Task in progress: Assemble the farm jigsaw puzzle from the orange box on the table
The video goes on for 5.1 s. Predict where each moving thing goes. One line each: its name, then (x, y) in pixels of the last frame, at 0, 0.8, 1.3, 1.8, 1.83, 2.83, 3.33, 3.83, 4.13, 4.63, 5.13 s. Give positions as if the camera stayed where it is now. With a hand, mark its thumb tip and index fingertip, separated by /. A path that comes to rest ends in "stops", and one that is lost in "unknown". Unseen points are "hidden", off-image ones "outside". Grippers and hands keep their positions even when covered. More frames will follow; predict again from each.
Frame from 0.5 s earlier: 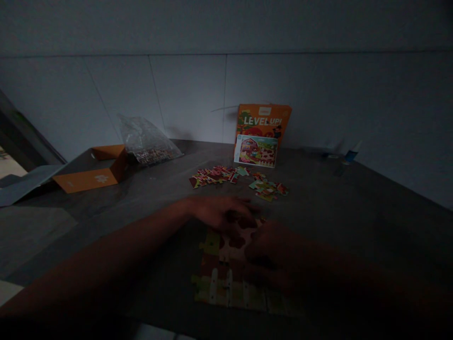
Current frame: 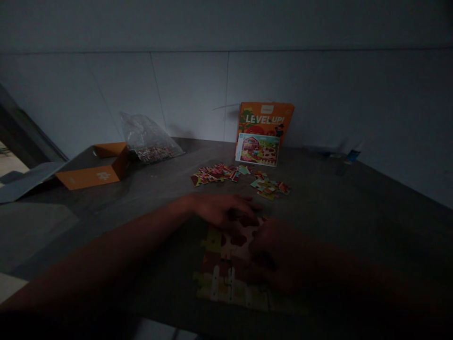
left hand: (238, 238)/(260, 225) (239, 241)/(262, 229) (241, 245)/(263, 231) (233, 263)/(272, 225) (233, 263)/(272, 225) (248, 230)/(261, 219) (232, 194)/(224, 198) (234, 201)/(225, 201) (234, 201)/(225, 201) (234, 202)/(224, 201) (237, 212)/(232, 203)
right hand: (244, 277)/(270, 276) (255, 270)/(278, 259) (255, 271)/(278, 262) stops

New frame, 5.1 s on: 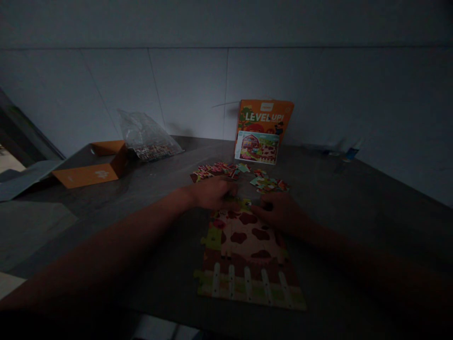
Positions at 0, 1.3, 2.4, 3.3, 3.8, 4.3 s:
green and brown puzzle piece: hidden hidden hidden (211, 158) (258, 181) (266, 177)
left hand: (237, 210)/(232, 201) (238, 211)/(233, 200) (216, 177)/(207, 170) (206, 160)/(202, 160) (250, 182)/(243, 180) (244, 176)/(239, 176)
right hand: (252, 207)/(266, 216) (247, 219)/(262, 218) (255, 212)/(261, 217) (255, 210)/(264, 217) (264, 184)/(268, 198) (270, 177)/(271, 193)

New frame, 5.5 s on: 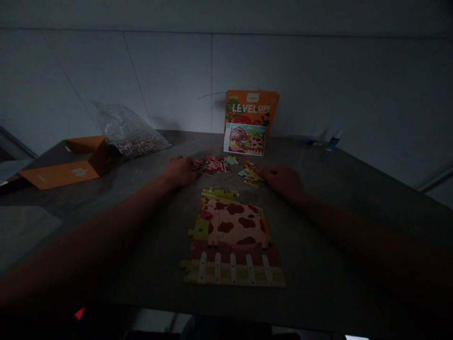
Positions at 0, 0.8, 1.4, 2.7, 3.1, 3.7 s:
pink pig puzzle piece: (213, 164) (224, 165) (249, 169) (254, 167) (251, 170) hidden
yellow-green and red puzzle piece: hidden hidden hidden hidden (194, 159) (238, 182)
left hand: (202, 171)/(193, 167) (225, 172)/(223, 158) (198, 158)/(197, 149) (198, 169)/(187, 165) (198, 163)/(193, 158) (234, 177)/(239, 172)
right hand: (258, 168)/(269, 184) (254, 172)/(255, 178) (255, 171)/(256, 179) (259, 167)/(262, 177) (258, 168)/(259, 176) (246, 182)/(246, 191)

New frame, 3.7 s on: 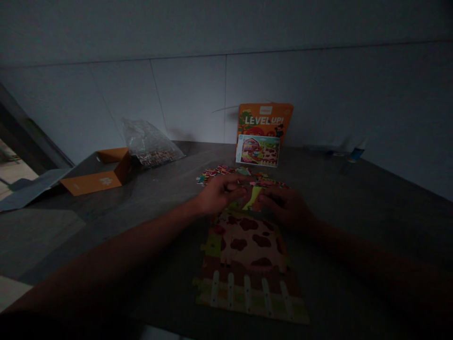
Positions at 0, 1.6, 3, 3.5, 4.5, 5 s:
left hand: (248, 192)/(253, 185) (216, 181)/(206, 171) (182, 164)/(183, 154) (226, 182)/(217, 177) (210, 175)/(209, 168) (220, 181)/(212, 165)
right hand: (260, 197)/(260, 206) (261, 196)/(260, 203) (261, 196)/(260, 203) (260, 196)/(260, 203) (259, 198)/(258, 205) (271, 182)/(270, 188)

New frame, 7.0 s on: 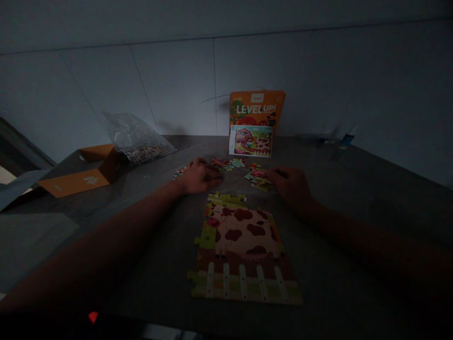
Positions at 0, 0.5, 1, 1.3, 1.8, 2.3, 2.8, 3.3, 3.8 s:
pink pig puzzle piece: hidden hidden hidden hidden hidden hidden (259, 172) (252, 177) (248, 185)
right hand: (265, 171)/(264, 179) (263, 171)/(262, 179) (262, 171)/(262, 179) (262, 171)/(261, 179) (262, 171)/(261, 179) (269, 169)/(268, 170) (262, 178)/(263, 174) (265, 174)/(266, 167) (270, 173)/(270, 174)

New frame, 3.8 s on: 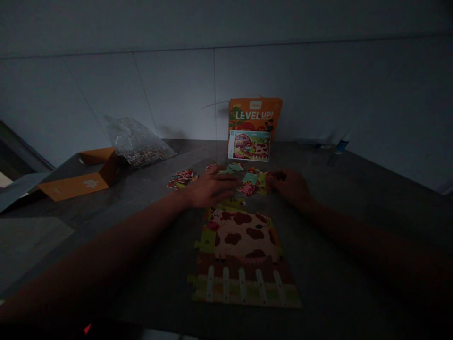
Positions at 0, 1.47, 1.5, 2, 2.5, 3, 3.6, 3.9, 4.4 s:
green puzzle piece with white chicken: hidden hidden hidden hidden hidden (258, 179) (247, 181) (249, 188) (250, 202)
right hand: (268, 178)/(269, 178) (273, 172)/(275, 168) (272, 171)/(275, 168) (263, 180)/(265, 172) (265, 186)/(271, 171) (254, 190)/(258, 163) (253, 192)/(248, 170) (256, 187)/(247, 179) (255, 195)/(248, 194)

